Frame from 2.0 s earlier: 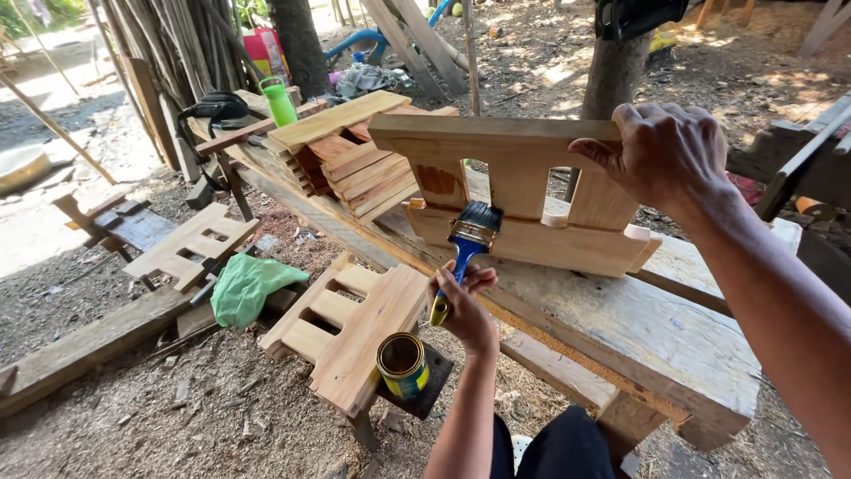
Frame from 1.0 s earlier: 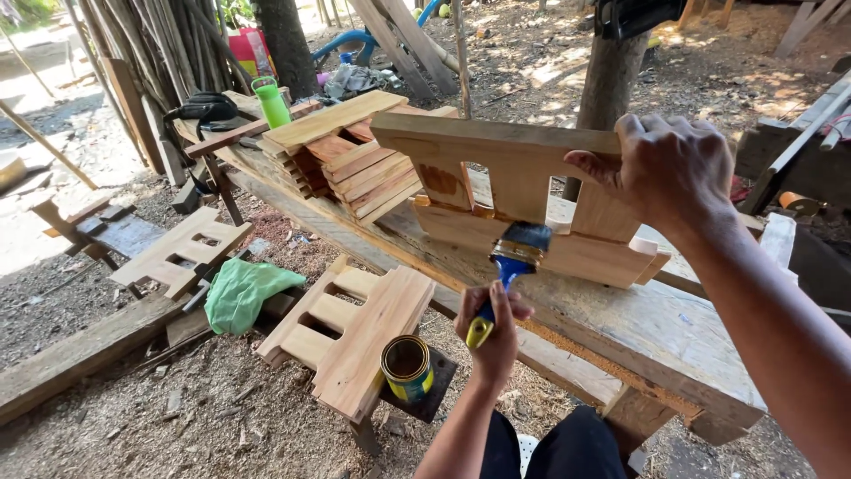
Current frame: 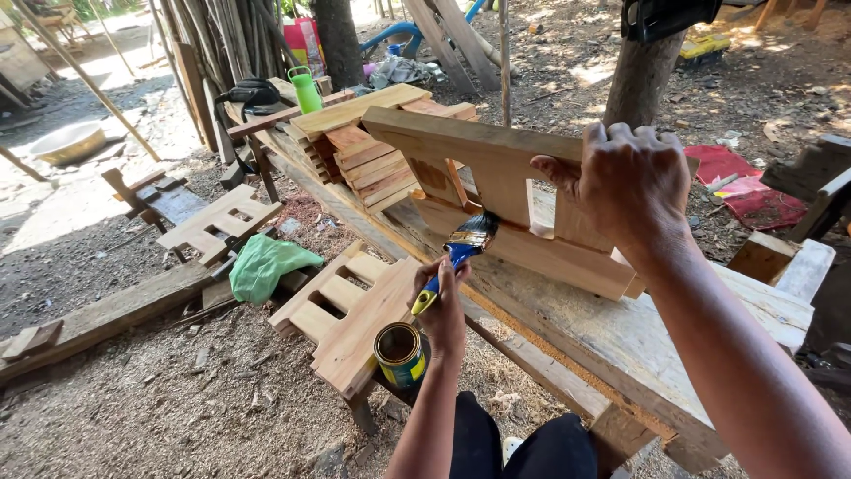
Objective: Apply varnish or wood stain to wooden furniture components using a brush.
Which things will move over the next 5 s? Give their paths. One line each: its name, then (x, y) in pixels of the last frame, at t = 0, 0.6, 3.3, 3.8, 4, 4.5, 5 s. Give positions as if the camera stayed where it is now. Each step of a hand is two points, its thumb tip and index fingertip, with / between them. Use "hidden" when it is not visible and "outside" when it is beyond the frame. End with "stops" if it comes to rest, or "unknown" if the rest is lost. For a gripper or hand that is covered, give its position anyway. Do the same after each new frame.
blue and yellow paintbrush: (460, 251) (438, 243) (384, 324) (369, 305) (362, 299) (376, 306) (362, 314)
slatted wooden panel: (503, 197) (504, 197) hidden hidden hidden (530, 186) (499, 181)
left hand: (447, 263)/(452, 261) (435, 257)/(437, 251) (389, 321)/(387, 325) (376, 303)/(374, 309) (369, 298)/(368, 304) (382, 304)/(379, 305) (371, 310)/(371, 311)

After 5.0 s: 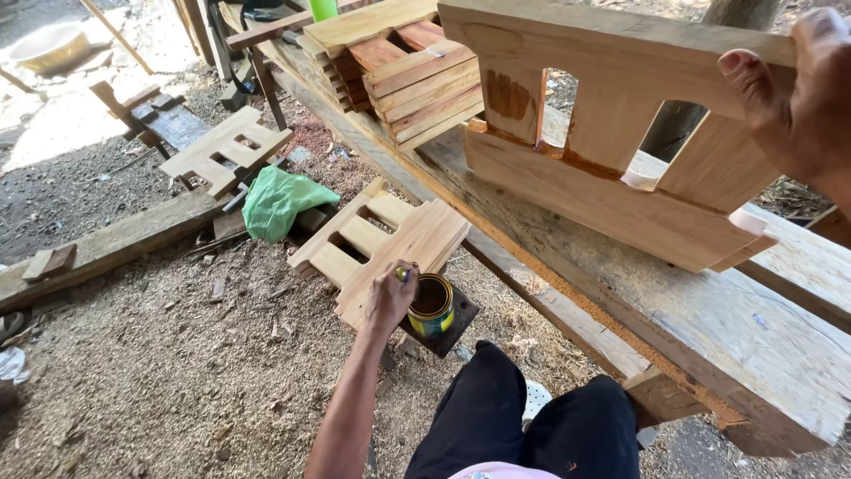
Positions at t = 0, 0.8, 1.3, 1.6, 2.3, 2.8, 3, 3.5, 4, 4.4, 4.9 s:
blue and yellow paintbrush: (403, 275) (403, 285) (578, 174) (558, 214) (612, 225) (673, 201) (662, 187) (676, 210) (684, 188) (667, 223) (657, 213)
slatted wooden panel: (609, 130) (602, 132) (622, 130) (623, 127) (627, 136) (639, 137) (635, 133) (647, 142) (650, 144) (662, 143) (661, 144)
left hand: (414, 272)/(413, 272) (377, 293)/(382, 295) (535, 205)/(541, 200) (530, 232)/(535, 229) (586, 249)/(582, 244) (662, 233)/(665, 224) (659, 226)/(660, 213) (683, 251)/(683, 253) (691, 235)/(712, 216) (686, 270)/(714, 259) (677, 266)/(689, 258)
right hand: (742, 68)/(770, 58) (729, 44)/(768, 46) (748, 33)/(808, 41) (745, 29)/(797, 40) (743, 32)/(783, 56) (752, 24)/(776, 55) (750, 28)/(774, 65) (757, 27)/(776, 73) (762, 26)/(783, 77) (756, 29)/(784, 89) (748, 34)/(786, 98)

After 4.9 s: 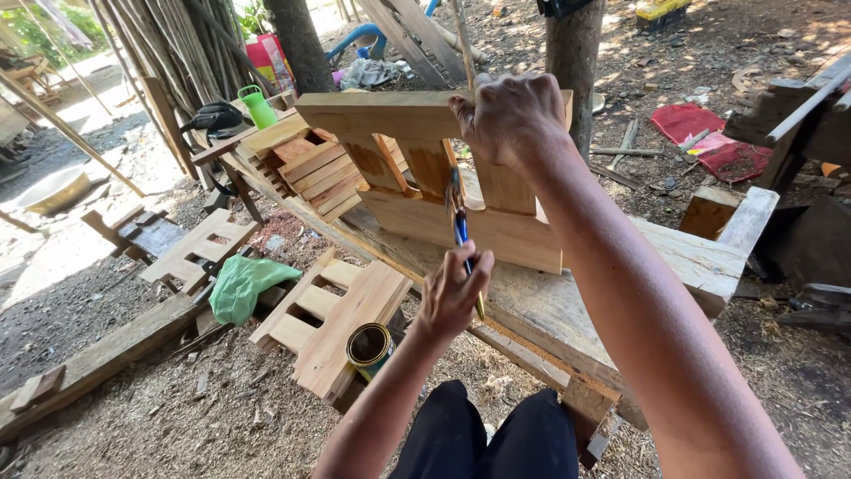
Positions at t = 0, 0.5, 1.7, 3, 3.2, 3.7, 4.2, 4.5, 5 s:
blue and yellow paintbrush: (461, 226) (460, 205) (426, 198) (419, 204) (408, 198) (393, 193) (404, 221) (398, 206) (392, 208)
slatted wooden panel: (432, 177) (433, 173) (420, 164) (406, 167) (411, 169) stops
left hand: (489, 264)/(490, 255) (474, 252)/(478, 240) (438, 189)/(438, 181) (429, 212)/(431, 204) (419, 213)/(419, 199) (396, 218)/(389, 208) (399, 256)/(397, 256) (390, 247)/(387, 246) (384, 247)/(378, 247)
right hand: (450, 101)/(501, 134) (452, 99)/(502, 131) (448, 103)/(492, 118) (452, 116)/(493, 111) (457, 118)/(499, 112) (460, 127)/(496, 108) (456, 124)/(487, 110) (464, 126)/(497, 114) (457, 130)/(490, 114)

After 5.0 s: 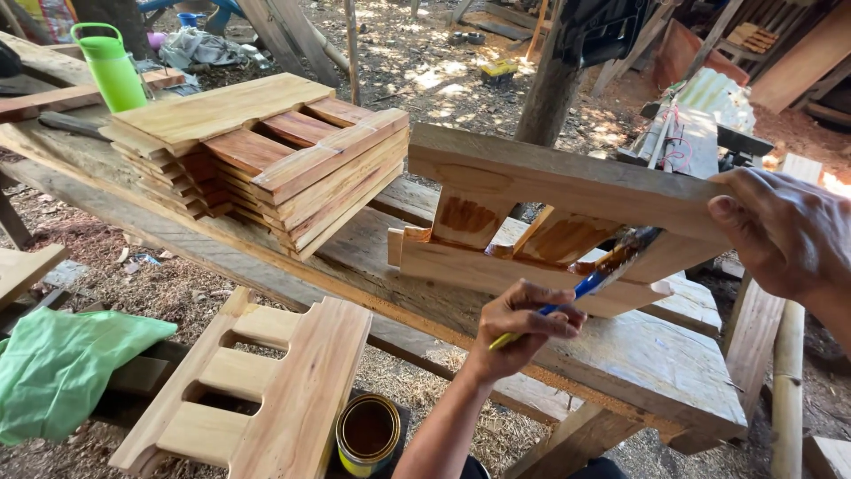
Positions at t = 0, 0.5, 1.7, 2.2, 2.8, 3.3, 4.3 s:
blue and yellow paintbrush: (588, 285) (571, 287) (603, 314) (641, 311) (675, 321) (728, 297) (739, 325)
slatted wooden panel: (558, 229) (564, 225) (585, 236) (621, 249) (654, 254) (670, 257) (664, 257)
left hand: (569, 336)/(570, 337) (544, 323)/(550, 328) (599, 360)/(608, 364) (630, 330)/(646, 333) (682, 341)/(691, 338) (722, 323)/(738, 318) (725, 351)/(728, 351)
right hand: (709, 200)/(718, 184) (705, 194)/(709, 181) (712, 187)/(716, 190) (726, 208)/(730, 198) (740, 210)/(745, 201) (739, 214)/(737, 197) (737, 201)/(731, 187)

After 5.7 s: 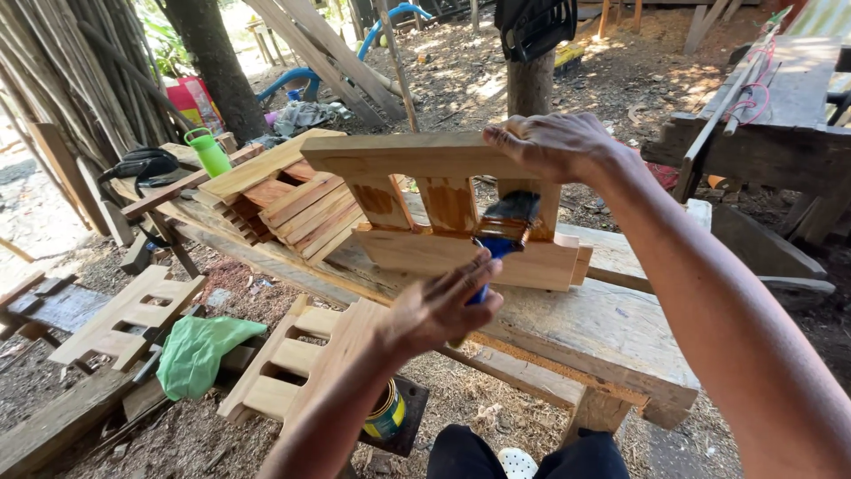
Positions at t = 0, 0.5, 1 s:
blue and yellow paintbrush: (495, 249) (492, 237) (494, 273)
left hand: (487, 296)/(496, 300) (487, 282)/(499, 285) (474, 307)/(495, 310)

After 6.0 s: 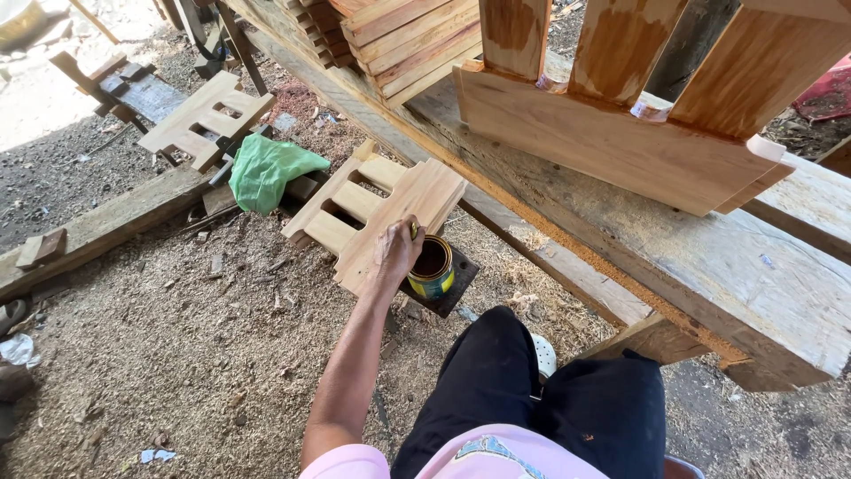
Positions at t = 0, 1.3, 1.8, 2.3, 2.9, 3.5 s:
blue and yellow paintbrush: (414, 232) (420, 238) (408, 247) (439, 227) outside (849, 202)
slatted wooden panel: hidden hidden (598, 69) (639, 52) (674, 60) (688, 78)
left hand: (423, 227)/(416, 233) (421, 220)/(420, 226) (398, 232)/(398, 233) (400, 221)/(406, 219) (828, 259)/(845, 243) (821, 262)/(834, 247)

